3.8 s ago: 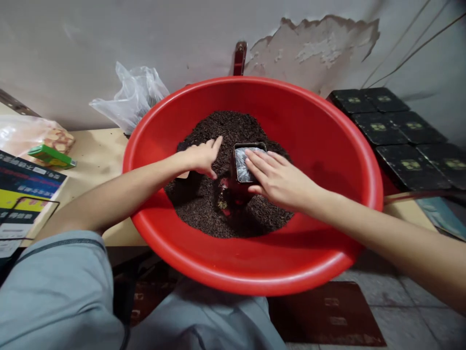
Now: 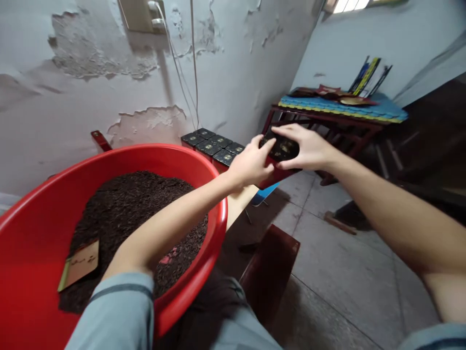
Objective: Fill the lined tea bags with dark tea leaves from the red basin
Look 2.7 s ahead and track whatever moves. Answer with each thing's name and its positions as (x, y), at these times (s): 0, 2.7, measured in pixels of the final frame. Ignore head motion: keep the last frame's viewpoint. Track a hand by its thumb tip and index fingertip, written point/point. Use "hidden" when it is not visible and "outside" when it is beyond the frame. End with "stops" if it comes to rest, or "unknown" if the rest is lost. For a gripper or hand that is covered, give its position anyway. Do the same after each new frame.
right hand: (275, 164)/(267, 131) outside

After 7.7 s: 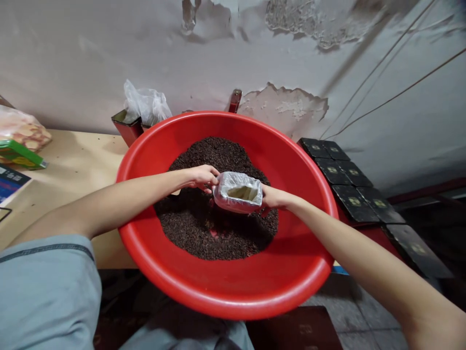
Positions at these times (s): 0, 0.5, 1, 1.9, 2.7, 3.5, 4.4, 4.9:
small orange-red scoop card: (175, 191) (175, 191) (175, 191) (175, 191) (166, 184) hidden (169, 182) (167, 184)
left hand: (218, 188)/(223, 184) (217, 212)/(221, 209) (212, 206)/(227, 176) (201, 204)/(214, 189) (200, 180)/(202, 170) (194, 181)/(202, 175) (190, 176)/(194, 165) (188, 182)/(191, 170)
right hand: (249, 211)/(238, 187) (252, 218)/(240, 203) (254, 172)/(253, 165) (255, 188)/(244, 185) (201, 248)/(199, 218) (164, 230)/(174, 216) (235, 168)/(237, 161) (242, 156)/(247, 162)

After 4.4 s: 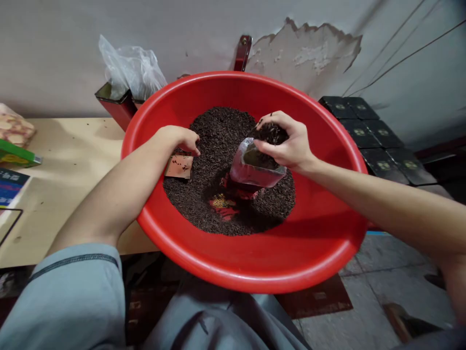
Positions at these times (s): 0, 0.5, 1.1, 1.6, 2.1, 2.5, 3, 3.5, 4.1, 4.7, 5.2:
small orange-red scoop card: (179, 166) (176, 169) (182, 160) (192, 140) (185, 149) (181, 155) (180, 154) (180, 151) (179, 152) (174, 153) (174, 152)
right hand: (255, 142)/(256, 133) (262, 125)/(267, 132) (261, 143)/(250, 118) (210, 198)/(198, 185) (191, 186)/(201, 156) (184, 186)/(184, 164) (190, 188)/(181, 177) (234, 146)/(231, 132) (256, 154)/(255, 145) (180, 186)/(195, 170) (164, 199)/(170, 181)

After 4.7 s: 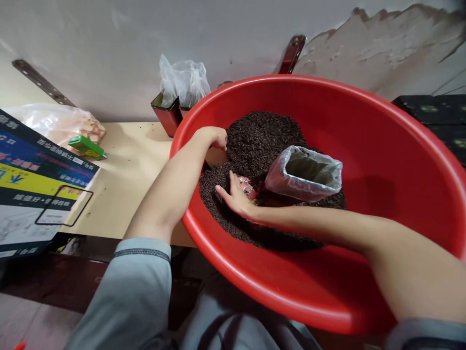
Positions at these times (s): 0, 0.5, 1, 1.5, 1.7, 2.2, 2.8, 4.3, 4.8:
small orange-red scoop card: (216, 156) (215, 155) (214, 153) (214, 153) (213, 155) (217, 157) (216, 156) (215, 155) (219, 142)
left hand: (224, 151)/(224, 146) (218, 152)/(223, 149) (216, 150)/(222, 148) (219, 149)/(223, 147) (221, 153)/(225, 150) (220, 154)/(225, 150) (218, 152)/(225, 147) (214, 149)/(222, 145) (219, 134)/(224, 122)
right hand: (213, 187)/(227, 172) (198, 197)/(204, 181) (206, 191)/(203, 179) (308, 144)/(307, 127) (299, 165)/(296, 157) (236, 221)/(233, 195) (210, 217)/(206, 207) (239, 168)/(237, 152) (222, 163)/(232, 150)

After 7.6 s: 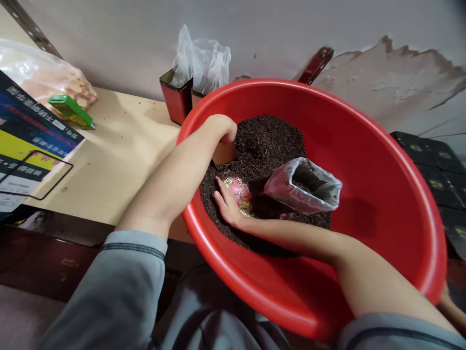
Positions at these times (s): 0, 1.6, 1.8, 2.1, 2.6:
small orange-red scoop card: (224, 153) (219, 155) (219, 155) (222, 144) (223, 140)
left hand: (227, 145)/(235, 140) (218, 147)/(225, 146) (221, 144)/(226, 143) (222, 134)/(228, 128) (223, 128)/(228, 120)
right hand: (216, 192)/(215, 177) (313, 169)/(315, 163) (307, 164)/(306, 161) (230, 185)/(230, 166) (208, 167)/(213, 161)

